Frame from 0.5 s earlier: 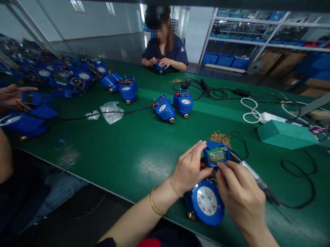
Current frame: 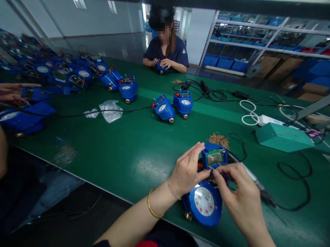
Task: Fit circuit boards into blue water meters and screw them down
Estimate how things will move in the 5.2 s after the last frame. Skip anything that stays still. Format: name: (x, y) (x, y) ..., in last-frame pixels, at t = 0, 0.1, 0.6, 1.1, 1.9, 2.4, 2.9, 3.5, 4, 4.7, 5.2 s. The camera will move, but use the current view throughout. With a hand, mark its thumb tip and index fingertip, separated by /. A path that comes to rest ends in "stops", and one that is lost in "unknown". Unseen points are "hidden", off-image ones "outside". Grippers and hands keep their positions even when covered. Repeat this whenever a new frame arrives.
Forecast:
left hand: (211, 168)/(208, 146) (210, 168)/(209, 146) (210, 168)/(209, 148) (211, 168)/(206, 147) (209, 168)/(204, 146) (212, 169)/(203, 148) (212, 170)/(201, 149) (210, 170)/(204, 147) (211, 171)/(207, 148) (213, 171)/(211, 148) (211, 169)/(206, 148)
right hand: (215, 172)/(215, 174) (216, 172)/(216, 175) (219, 169)/(218, 174) (217, 170)/(216, 176) (215, 170)/(215, 175) (215, 171)/(213, 172) (212, 169)/(209, 171) (212, 178)/(211, 171) (218, 170)/(214, 170) (218, 169)/(212, 168) (223, 174)/(221, 168)

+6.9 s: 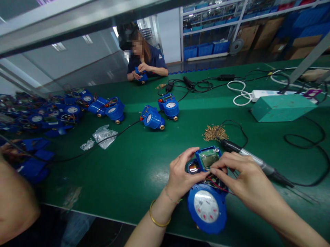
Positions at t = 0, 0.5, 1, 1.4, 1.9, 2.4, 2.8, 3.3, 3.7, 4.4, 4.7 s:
circuit board with LCD in blue tray: (208, 158) (212, 160) (212, 162) (208, 158) (205, 157) (202, 155) (202, 154) (202, 156) (202, 157) (200, 157) (199, 157)
left hand: (209, 173)/(199, 150) (210, 174)/(201, 151) (211, 176)/(202, 152) (208, 171)/(198, 149) (205, 171)/(192, 149) (201, 169)/(192, 150) (201, 169)/(193, 151) (199, 171)/(193, 153) (200, 171)/(193, 153) (199, 170)/(189, 150) (198, 170)/(186, 149)
right hand: (212, 166)/(212, 173) (213, 167)/(214, 177) (214, 170)/(215, 180) (222, 168)/(221, 162) (220, 172)/(213, 170) (214, 166)/(206, 166) (212, 165)/(205, 166) (210, 170)/(206, 169) (211, 168)/(207, 169) (209, 170)/(207, 174) (208, 169)/(207, 174)

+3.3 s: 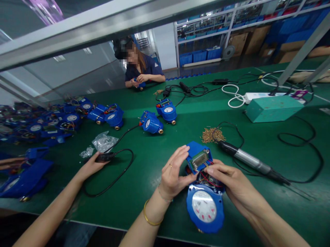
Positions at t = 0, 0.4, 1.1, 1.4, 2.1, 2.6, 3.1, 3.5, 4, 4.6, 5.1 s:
left hand: (198, 172)/(190, 155) (198, 172)/(190, 154) (197, 172)/(187, 152) (196, 172)/(184, 152) (196, 171)/(186, 154) (206, 172)/(194, 156) (208, 169)/(197, 153) (210, 171)/(199, 154) (213, 176)/(202, 153) (211, 173)/(199, 152) (211, 174)/(200, 151)
right hand: (208, 170)/(204, 170) (209, 169)/(205, 170) (207, 171)/(205, 175) (206, 170)/(205, 175) (199, 168)/(201, 173) (200, 168)/(203, 174) (204, 171)/(205, 173) (218, 172)/(223, 161) (217, 167)/(223, 175) (215, 164)/(220, 169) (215, 161)/(220, 167)

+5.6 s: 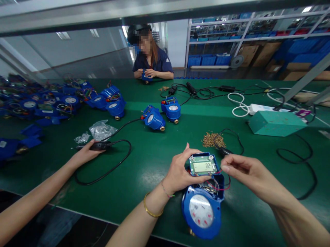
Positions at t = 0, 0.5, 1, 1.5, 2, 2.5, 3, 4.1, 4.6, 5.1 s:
circuit board with LCD in blue tray: (203, 165) (200, 164) (201, 164) (204, 165) (206, 169) (204, 166) (203, 163) (207, 178) (208, 181) (210, 181)
blue water meter body: (202, 205) (202, 205) (202, 205) (202, 205) (202, 205) (202, 205) (206, 206) (213, 203) (215, 204) (215, 204)
left hand: (213, 180)/(205, 155) (211, 177)/(200, 155) (211, 177)/(201, 155) (213, 179)/(205, 156) (216, 182)/(210, 158) (215, 180)/(206, 155) (213, 175)/(203, 154) (215, 193)/(214, 166) (214, 197)/(211, 169) (214, 197)/(217, 170)
right hand: (221, 167)/(223, 175) (216, 167)/(216, 171) (212, 169)/(211, 172) (219, 173)/(210, 171) (217, 174)/(213, 177) (221, 182)/(214, 172) (216, 192)/(212, 171) (218, 182)/(213, 186) (221, 186)/(215, 191) (220, 186)/(219, 195)

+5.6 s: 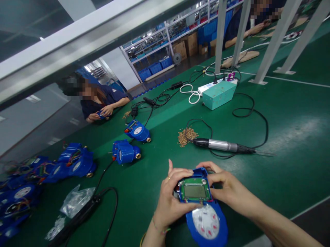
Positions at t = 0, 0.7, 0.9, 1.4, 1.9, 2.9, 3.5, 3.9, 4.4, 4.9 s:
circuit board with LCD in blue tray: (195, 190) (189, 188) (189, 188) (190, 188) (190, 188) (197, 193) (195, 196) (194, 198) (192, 199) (191, 200)
blue water meter body: (205, 213) (193, 217) (193, 217) (195, 219) (196, 220) (201, 224) (202, 228) (202, 230) (196, 217) (195, 217)
left hand: (205, 206)/(194, 176) (202, 206)/(188, 175) (200, 208)/(188, 176) (202, 206)/(189, 176) (203, 205)/(187, 176) (197, 210)/(192, 180) (196, 216)/(189, 182) (196, 221)/(188, 185) stops
right hand: (203, 193)/(207, 199) (196, 196)/(200, 201) (198, 196)/(201, 201) (202, 195)/(196, 193) (201, 198)/(195, 168) (205, 204)/(195, 178) (211, 202)/(195, 177) (209, 202)/(193, 182) (192, 152)/(191, 149) (178, 146)/(180, 143)

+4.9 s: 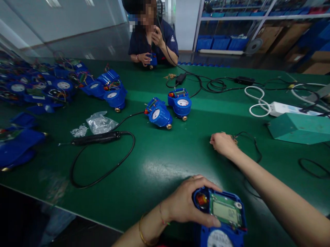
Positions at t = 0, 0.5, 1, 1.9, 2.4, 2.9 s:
blue water meter body: (220, 226) (221, 235) (220, 233) (223, 229) stops
silver and black electric screwdriver: (263, 179) (263, 179) (263, 179) (259, 176) outside (313, 170)
left hand: (225, 233)/(222, 194) (226, 237)/(224, 194) (223, 232)/(224, 188) (221, 227)/(221, 185) stops
right hand: (208, 142)/(212, 140) (208, 143)/(211, 142) (219, 181)/(220, 184) (258, 180)/(255, 169) outside (322, 153)/(323, 147)

